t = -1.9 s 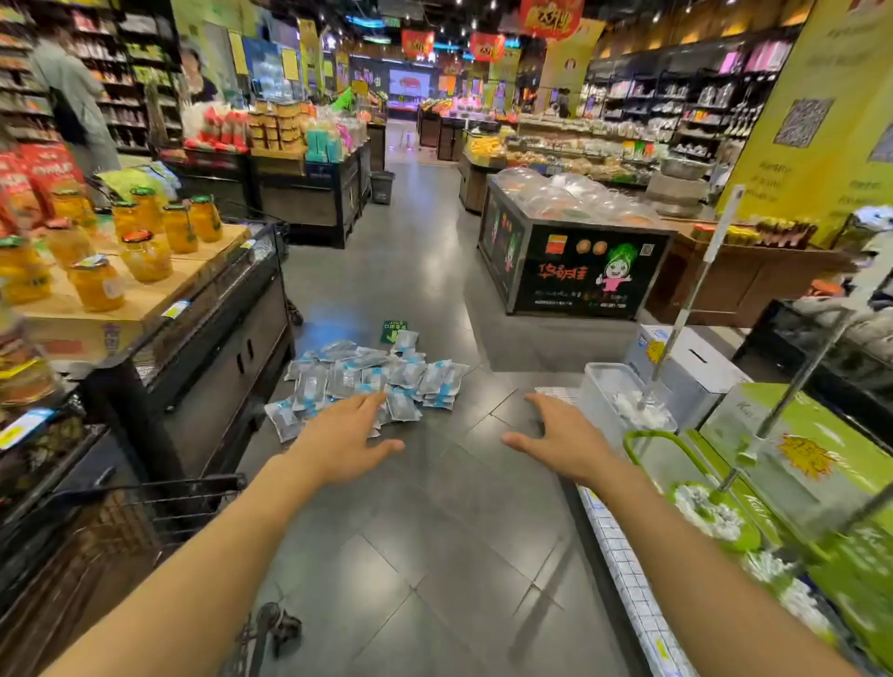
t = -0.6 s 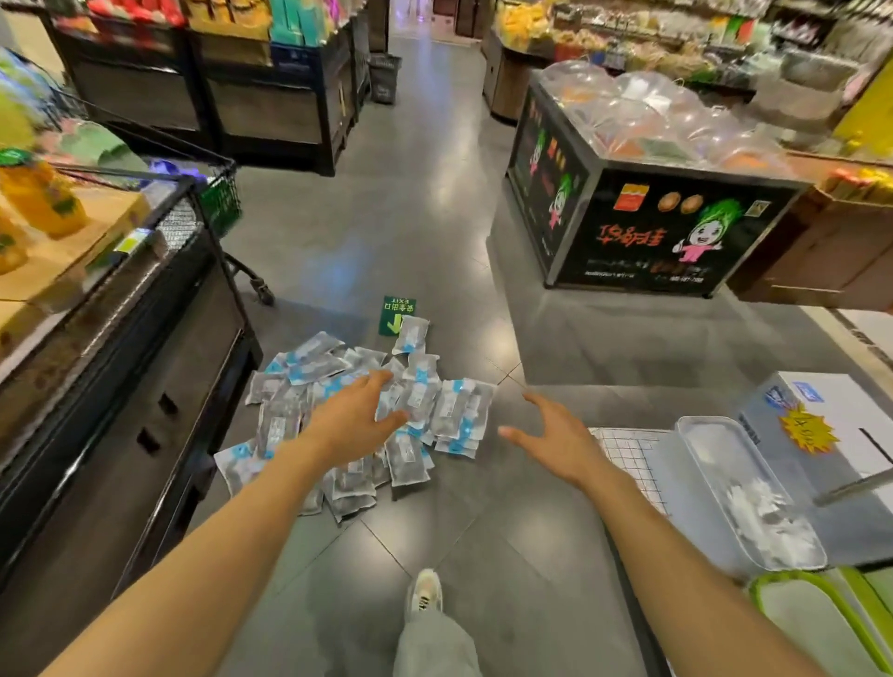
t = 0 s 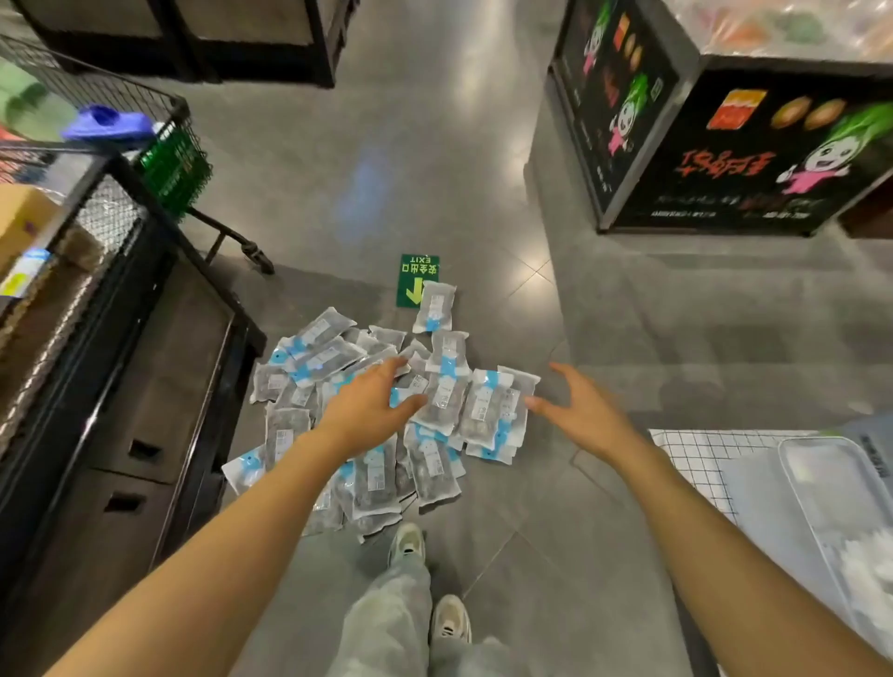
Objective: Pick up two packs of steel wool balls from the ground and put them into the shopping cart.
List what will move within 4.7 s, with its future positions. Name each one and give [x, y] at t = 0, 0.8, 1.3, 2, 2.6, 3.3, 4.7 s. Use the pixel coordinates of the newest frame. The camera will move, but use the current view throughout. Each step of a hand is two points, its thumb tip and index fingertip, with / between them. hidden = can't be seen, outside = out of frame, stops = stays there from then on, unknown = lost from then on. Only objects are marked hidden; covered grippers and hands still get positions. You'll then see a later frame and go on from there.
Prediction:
steel wool ball pack: [484, 406] [484, 406] [484, 406] [479, 409] [496, 417] [483, 406] outside
steel wool ball pack: [442, 398] [442, 398] [442, 398] [442, 398] [446, 403] [430, 402] outside
left hand: [425, 393]/[405, 357] [436, 415]/[425, 400] [436, 415]/[427, 395] [431, 407]/[422, 394] [452, 400]/[440, 396] [434, 406]/[430, 396] outside
right hand: [523, 397]/[549, 364] [478, 419]/[492, 405] [485, 418]/[498, 402] [471, 406]/[490, 402] [493, 415]/[503, 405] [481, 407]/[489, 395] outside

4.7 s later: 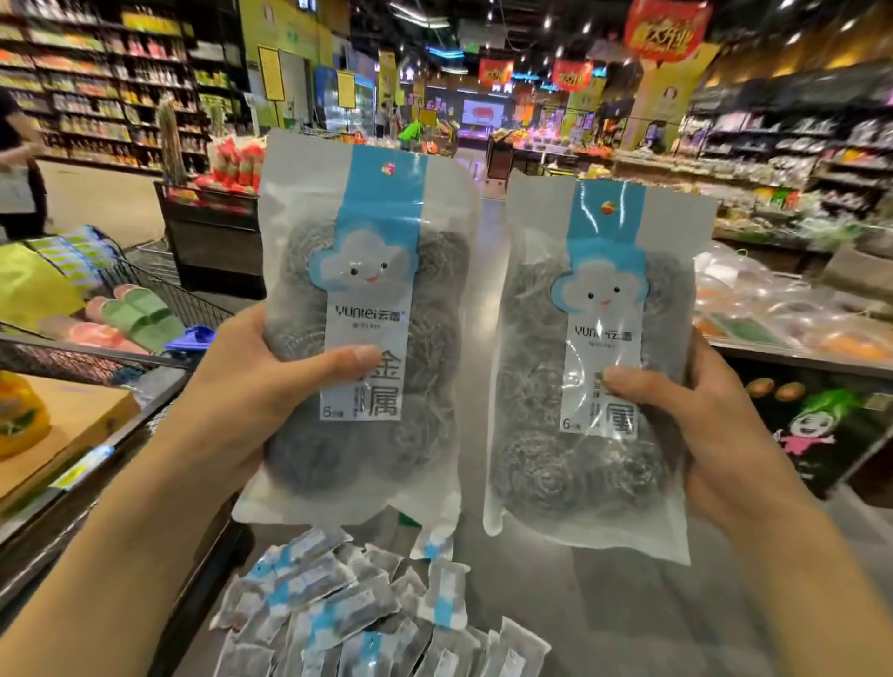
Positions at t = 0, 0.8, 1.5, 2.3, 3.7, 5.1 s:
steel wool ball pack: [597, 360] outside hidden hidden hidden hidden
right hand: [611, 380]/[617, 313] outside unknown

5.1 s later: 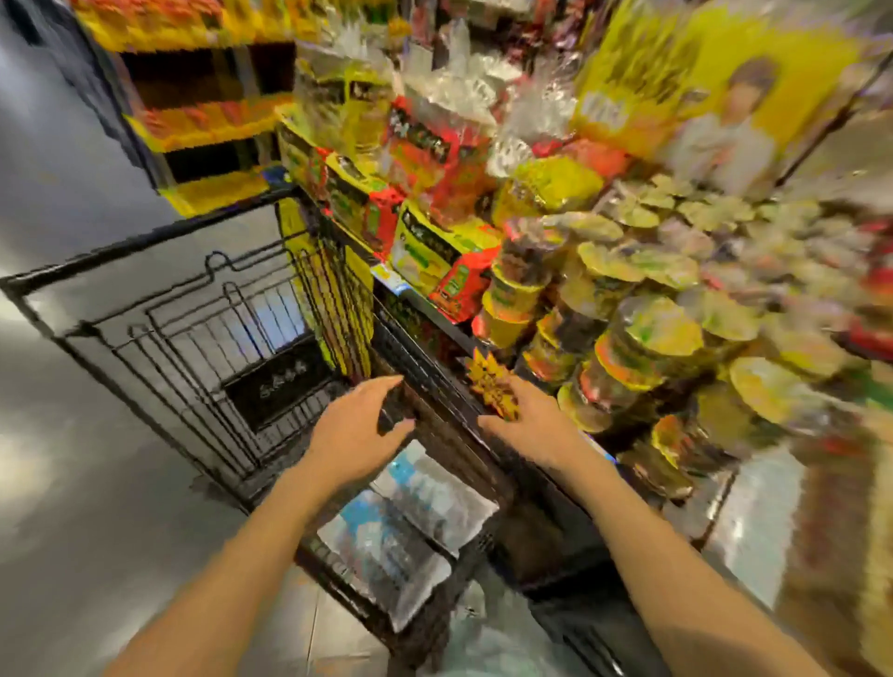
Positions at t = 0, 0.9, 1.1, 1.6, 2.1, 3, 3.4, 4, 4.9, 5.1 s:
left hand: [415, 416]/[400, 372] outside unknown

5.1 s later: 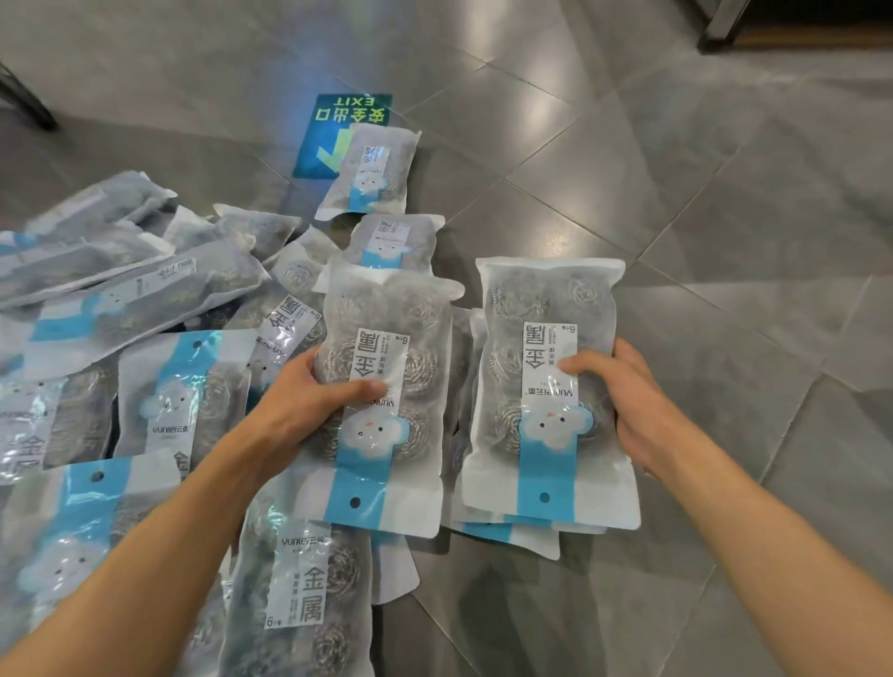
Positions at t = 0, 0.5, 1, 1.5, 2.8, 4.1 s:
steel wool ball pack: [550, 391] [572, 350] hidden hidden hidden hidden
steel wool ball pack: [380, 398] [360, 324] hidden hidden hidden hidden
left hand: [384, 397]/[375, 370] [355, 305]/[339, 278] unknown
right hand: [558, 367]/[560, 342] [583, 319]/[584, 283] unknown

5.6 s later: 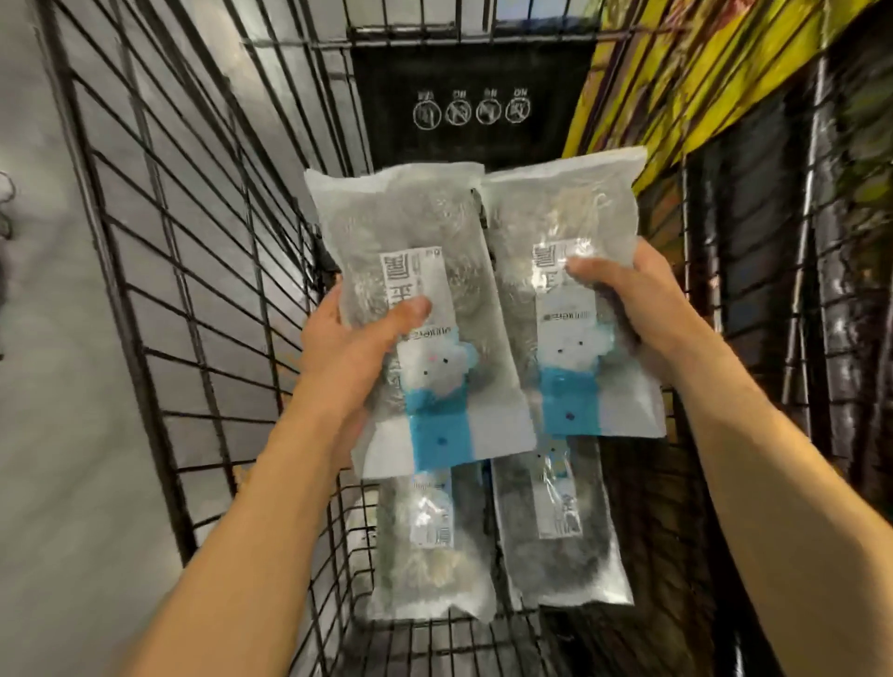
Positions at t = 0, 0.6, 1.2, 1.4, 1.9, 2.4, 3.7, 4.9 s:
steel wool ball pack: [572, 296] [546, 309] [542, 321] [544, 327] [544, 327] [544, 327] hidden hidden
left hand: [428, 312]/[405, 280] [417, 304]/[396, 284] [429, 300]/[410, 287] [433, 310]/[402, 296] [462, 334]/[424, 245] unknown
right hand: [570, 267]/[572, 240] [539, 279]/[572, 262] [526, 328]/[560, 270] [524, 328]/[560, 264] [529, 299]/[583, 219] unknown

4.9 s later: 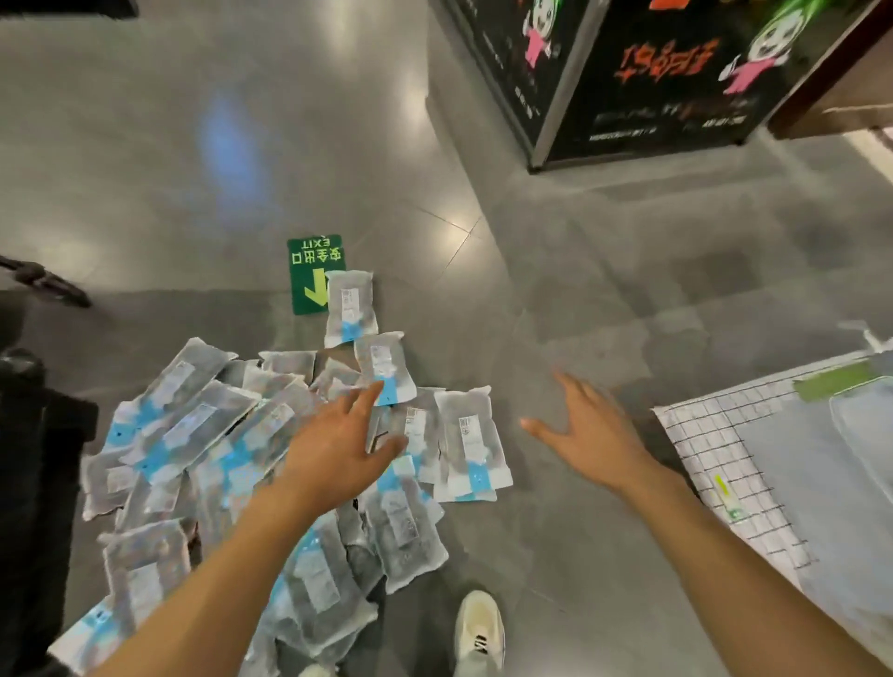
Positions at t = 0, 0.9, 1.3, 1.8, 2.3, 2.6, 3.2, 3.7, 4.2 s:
steel wool ball pack: [472, 437] [472, 437] [466, 450] [460, 448] [500, 436] [514, 446] [495, 451] hidden hidden
steel wool ball pack: [460, 493] [460, 493] [460, 493] [460, 493] [457, 455] [471, 459] [424, 453] hidden hidden
left hand: [405, 429]/[377, 373] [416, 445]/[403, 415] [416, 444]/[405, 417] [426, 448]/[417, 423] [455, 440]/[439, 434] [478, 445]/[449, 434] [430, 440]/[415, 415] unknown
right hand: [521, 417]/[557, 368] [473, 436]/[500, 419] [468, 446]/[470, 441] [464, 443]/[465, 438] [508, 435]/[513, 426] [520, 445]/[527, 438] [506, 446]/[512, 435] unknown

